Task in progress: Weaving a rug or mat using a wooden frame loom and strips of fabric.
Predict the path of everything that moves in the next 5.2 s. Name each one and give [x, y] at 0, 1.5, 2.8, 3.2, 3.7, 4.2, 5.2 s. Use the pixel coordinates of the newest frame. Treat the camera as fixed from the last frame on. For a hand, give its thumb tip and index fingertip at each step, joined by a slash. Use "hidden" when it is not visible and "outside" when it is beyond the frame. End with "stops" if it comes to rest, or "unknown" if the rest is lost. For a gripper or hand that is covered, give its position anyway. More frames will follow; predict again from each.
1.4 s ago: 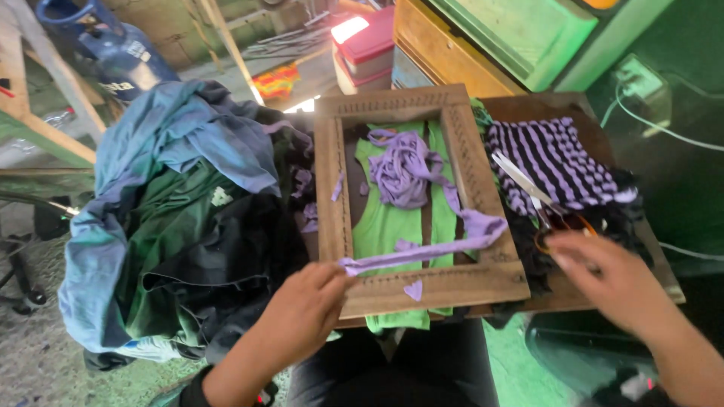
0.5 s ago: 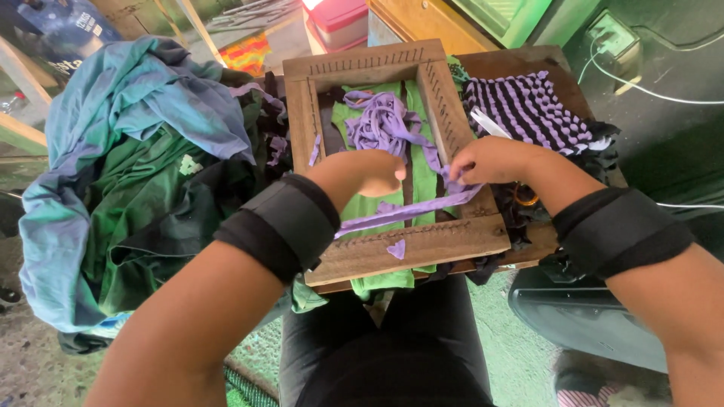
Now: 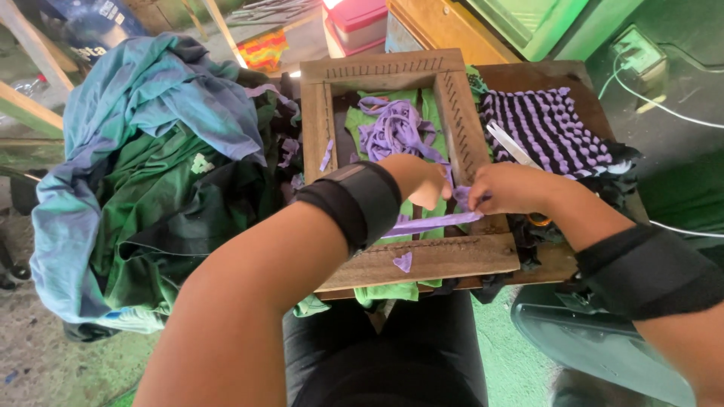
long purple fabric strip: [459, 199] [483, 206] [467, 208] [462, 206] [458, 179] [417, 164] [388, 212]
left hand: [420, 197]/[449, 196] [476, 203]/[480, 198] [472, 200]/[486, 198] [477, 204]/[491, 198] [443, 176]/[438, 168] [342, 156]/[334, 164] [303, 214]/[297, 222]
right hand: [482, 218]/[474, 216] [497, 215]/[501, 212] [487, 225]/[487, 217] [490, 224]/[483, 215] [495, 221]/[495, 216] [494, 215]/[486, 209] [487, 217]/[485, 211]

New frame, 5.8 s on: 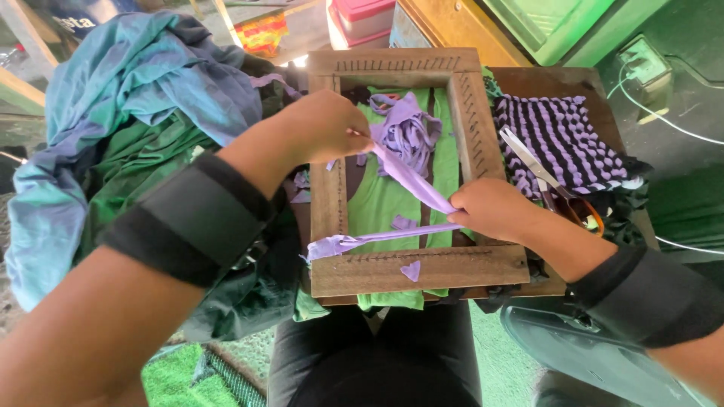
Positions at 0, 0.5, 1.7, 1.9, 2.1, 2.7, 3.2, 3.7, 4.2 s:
long purple fabric strip: [409, 181] [419, 181] [404, 193] [388, 214] [381, 211] [368, 208] [367, 216] [360, 213] [357, 215]
left hand: [371, 144]/[366, 144] [416, 222]/[404, 212] [391, 203]/[390, 206] [384, 208]/[378, 211] [373, 199]/[363, 213] [343, 209]/[334, 220] [345, 202]/[341, 212] [338, 204]/[331, 215] [332, 204]/[325, 209]
right hand: [452, 218]/[458, 214] [428, 196]/[435, 203] [418, 208]/[389, 184] [402, 200]/[404, 187] [367, 193]/[382, 191] [323, 198]/[331, 200] [331, 182]/[331, 176] [345, 193]/[343, 184] [335, 197]/[335, 188]

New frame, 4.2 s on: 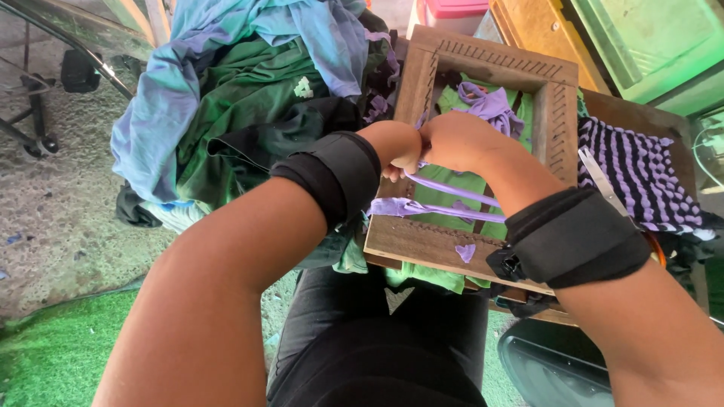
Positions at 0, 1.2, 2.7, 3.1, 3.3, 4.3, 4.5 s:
long purple fabric strip: [436, 187] [434, 193] [445, 193] [467, 190] [482, 187] [502, 201] [499, 202]
left hand: [410, 171]/[401, 174] [400, 187]/[389, 181] [404, 181]/[403, 182] [420, 192]/[422, 187] [424, 189]/[429, 185] [420, 188]/[415, 186] [424, 189]/[419, 187]
right hand: [428, 161]/[426, 154] [431, 177]/[436, 175] [494, 189]/[499, 193] [509, 190]/[511, 189] [529, 190]/[525, 188] [569, 217]/[563, 210] [566, 213]/[562, 209]

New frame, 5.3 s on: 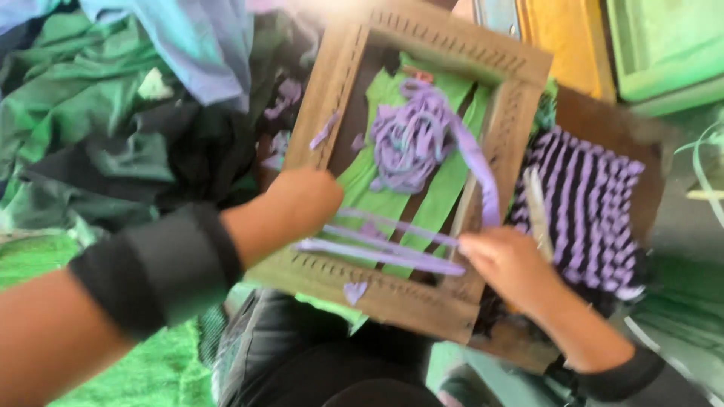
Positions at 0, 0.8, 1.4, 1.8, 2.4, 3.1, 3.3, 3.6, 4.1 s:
long purple fabric strip: [396, 225] [390, 242] [391, 252] [394, 245] [425, 259] [391, 193] [371, 210] [351, 226] [343, 208]
left hand: [316, 211]/[315, 211] [310, 235]/[311, 235] [306, 234]/[306, 233] [307, 236]/[306, 237] [445, 225]/[480, 227] [335, 144]/[328, 135] [302, 179]/[300, 176] [272, 196]/[259, 197] [256, 173]/[251, 168]
right hand: [465, 258]/[460, 249] [453, 260]/[448, 251] [457, 261]/[451, 253] [463, 263]/[454, 256] [456, 274]/[451, 258] [442, 274]/[443, 267] [435, 276]/[437, 269] [431, 270]/[431, 268] [430, 246]/[427, 238]

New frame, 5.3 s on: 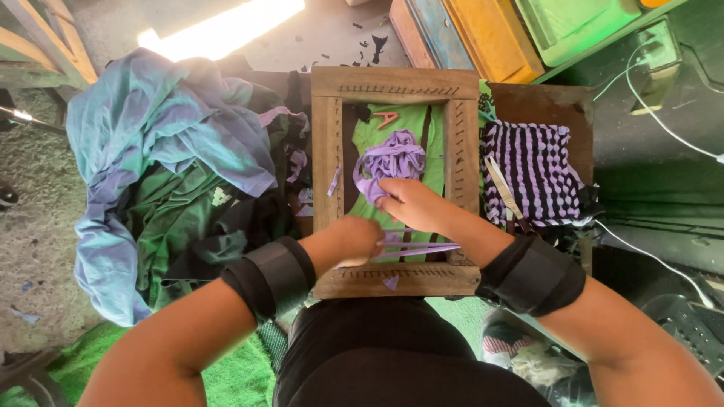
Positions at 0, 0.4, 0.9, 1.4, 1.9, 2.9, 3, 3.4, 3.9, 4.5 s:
long purple fabric strip: [373, 192] [369, 169] [355, 220] [343, 224] [360, 222] [348, 196] [346, 200] [347, 219] [353, 215] [359, 205]
left hand: [372, 256]/[370, 247] [388, 213]/[388, 200] [347, 229]/[345, 233] [333, 232]/[327, 230] [334, 235]/[327, 232] [341, 220]/[339, 211] [336, 223]/[334, 209] [334, 218]/[329, 204] [337, 207]/[348, 206] [349, 195]/[350, 199]
right hand: [382, 204]/[381, 202] [369, 187]/[360, 180] [362, 222]/[356, 216] [352, 227]/[353, 216] [384, 223]/[392, 221] [375, 195]/[365, 188] [372, 209]/[368, 205] [356, 237]/[357, 224] [358, 213]/[357, 217] [374, 209]/[371, 200]

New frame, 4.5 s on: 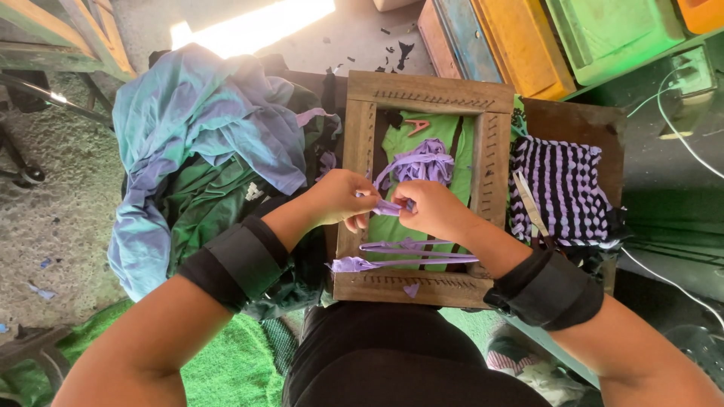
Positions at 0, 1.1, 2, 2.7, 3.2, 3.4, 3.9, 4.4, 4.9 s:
long purple fabric strip: [387, 208] [390, 210] [373, 217] [371, 206] [374, 193] [375, 205] [369, 228] [368, 227] [374, 230]
left hand: [378, 198]/[378, 202] [366, 205]/[374, 200] [363, 222]/[371, 211] [384, 225]/[365, 218] [375, 218]/[367, 212] [370, 214]/[366, 209] [357, 230]/[353, 223] [351, 236]/[347, 223] [353, 237]/[351, 228]
right hand: [401, 213]/[398, 204] [412, 210]/[407, 208] [375, 228]/[383, 221] [376, 203]/[371, 170] [385, 203]/[372, 173] [384, 206]/[368, 192] [375, 224]/[377, 219] [381, 220]/[383, 224] [395, 223]/[391, 227]

